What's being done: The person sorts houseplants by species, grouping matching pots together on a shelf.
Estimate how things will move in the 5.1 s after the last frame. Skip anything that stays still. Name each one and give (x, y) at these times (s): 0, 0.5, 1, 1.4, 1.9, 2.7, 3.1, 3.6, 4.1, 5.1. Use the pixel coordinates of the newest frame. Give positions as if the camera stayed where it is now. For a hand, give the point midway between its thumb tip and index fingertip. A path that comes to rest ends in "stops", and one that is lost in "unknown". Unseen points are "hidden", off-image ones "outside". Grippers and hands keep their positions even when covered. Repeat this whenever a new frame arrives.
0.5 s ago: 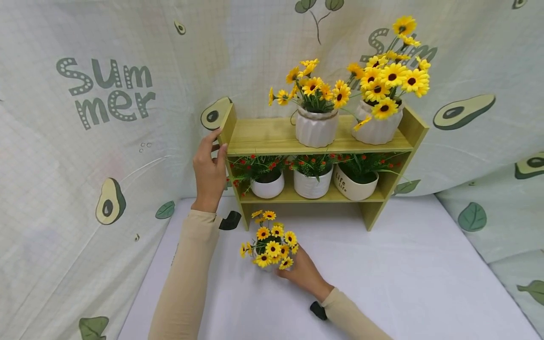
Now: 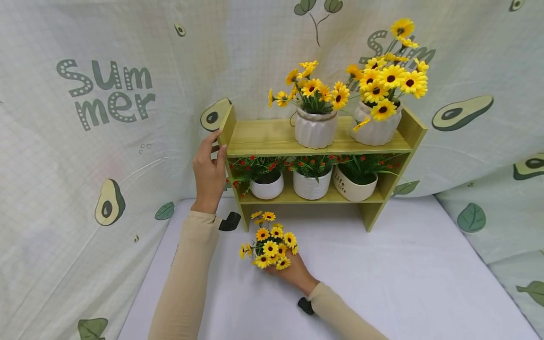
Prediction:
white ribbed pot of yellow daisies: (269, 249) (269, 250) (275, 255) (285, 246) (289, 215) (268, 146) (256, 124) (250, 114) (252, 113) (255, 113)
right hand: (266, 257) (264, 256) (274, 261) (288, 250) (297, 215) (268, 156) (242, 127) (238, 115) (245, 113) (290, 176)

